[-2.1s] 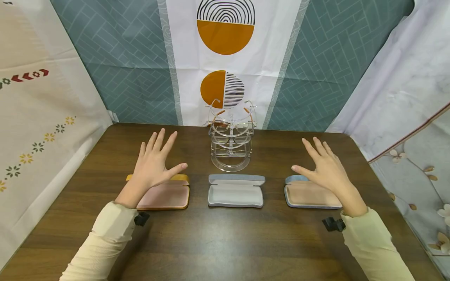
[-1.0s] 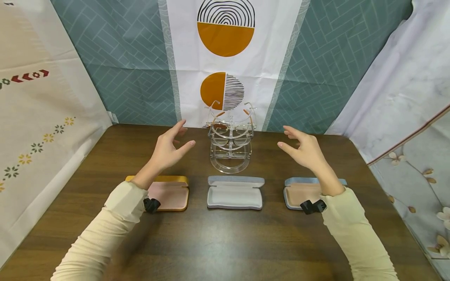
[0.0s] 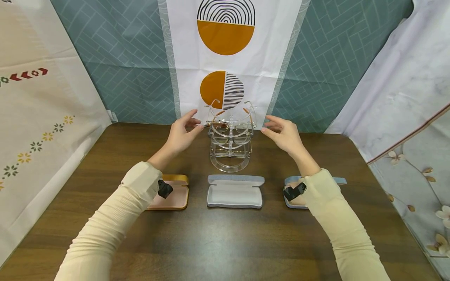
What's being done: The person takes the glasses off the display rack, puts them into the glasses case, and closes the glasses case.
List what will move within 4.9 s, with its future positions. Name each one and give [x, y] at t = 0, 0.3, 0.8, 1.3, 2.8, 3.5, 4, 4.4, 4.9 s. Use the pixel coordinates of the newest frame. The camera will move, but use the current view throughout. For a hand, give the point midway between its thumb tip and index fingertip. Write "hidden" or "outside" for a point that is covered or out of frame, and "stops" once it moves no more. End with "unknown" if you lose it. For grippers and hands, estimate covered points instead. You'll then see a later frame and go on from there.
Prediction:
gold wire-frame glasses: [231, 126] [231, 126] [231, 125] [231, 125] [232, 132] [236, 141] [238, 148] [238, 153] [237, 164]
left hand: [198, 117] [200, 116] [204, 116] [206, 117] [204, 124] [206, 131] [205, 138] [205, 145] [204, 154]
right hand: [261, 122] [258, 120] [253, 119] [252, 118] [256, 123] [263, 131] [266, 137] [266, 144] [266, 154]

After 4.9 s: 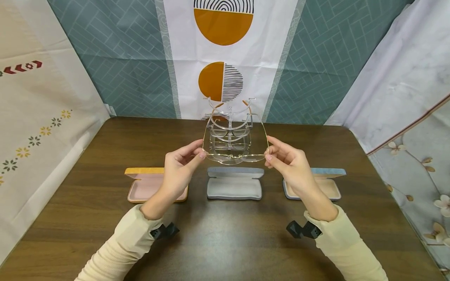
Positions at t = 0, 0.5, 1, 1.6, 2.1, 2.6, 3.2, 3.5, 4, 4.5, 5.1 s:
gold wire-frame glasses: [236, 157] [234, 165] [234, 171] stops
left hand: [202, 147] [200, 157] [200, 163] [201, 163] stops
right hand: [265, 146] [261, 156] [261, 162] [260, 164] [258, 164] [257, 166] [255, 168] [254, 168] [253, 170] stops

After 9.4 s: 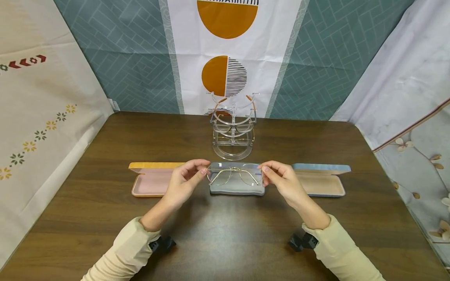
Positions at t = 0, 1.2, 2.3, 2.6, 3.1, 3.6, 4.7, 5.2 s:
gold wire-frame glasses: [235, 173] [222, 177] [199, 182] [195, 181] [188, 182] [182, 180] [167, 181] [164, 182]
left hand: [206, 169] [199, 182] [176, 185] [172, 184] [165, 183] [159, 183] [146, 186] [143, 184]

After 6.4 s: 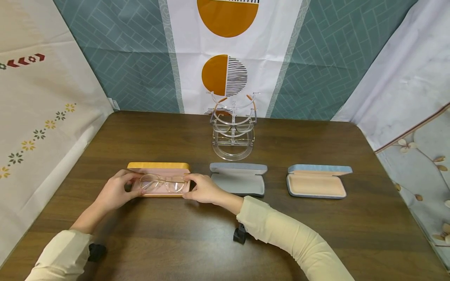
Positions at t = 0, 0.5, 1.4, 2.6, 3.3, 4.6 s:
left hand: [141, 186] [130, 182] [126, 159] [137, 165] [136, 169] [135, 173]
right hand: [180, 188] [185, 180] [181, 162] [175, 168] [175, 171] [175, 175]

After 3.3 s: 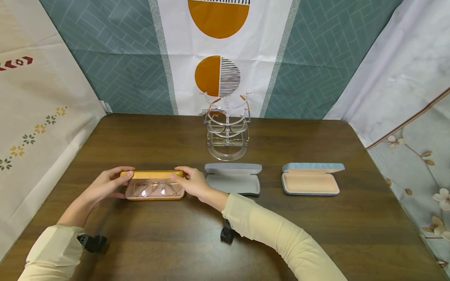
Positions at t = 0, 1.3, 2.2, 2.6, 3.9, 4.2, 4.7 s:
left hand: [130, 172] [129, 175] [129, 178] [129, 179] [132, 183] [132, 182] [127, 178]
right hand: [170, 173] [170, 176] [170, 178] [170, 179] [171, 184] [173, 183] [174, 179]

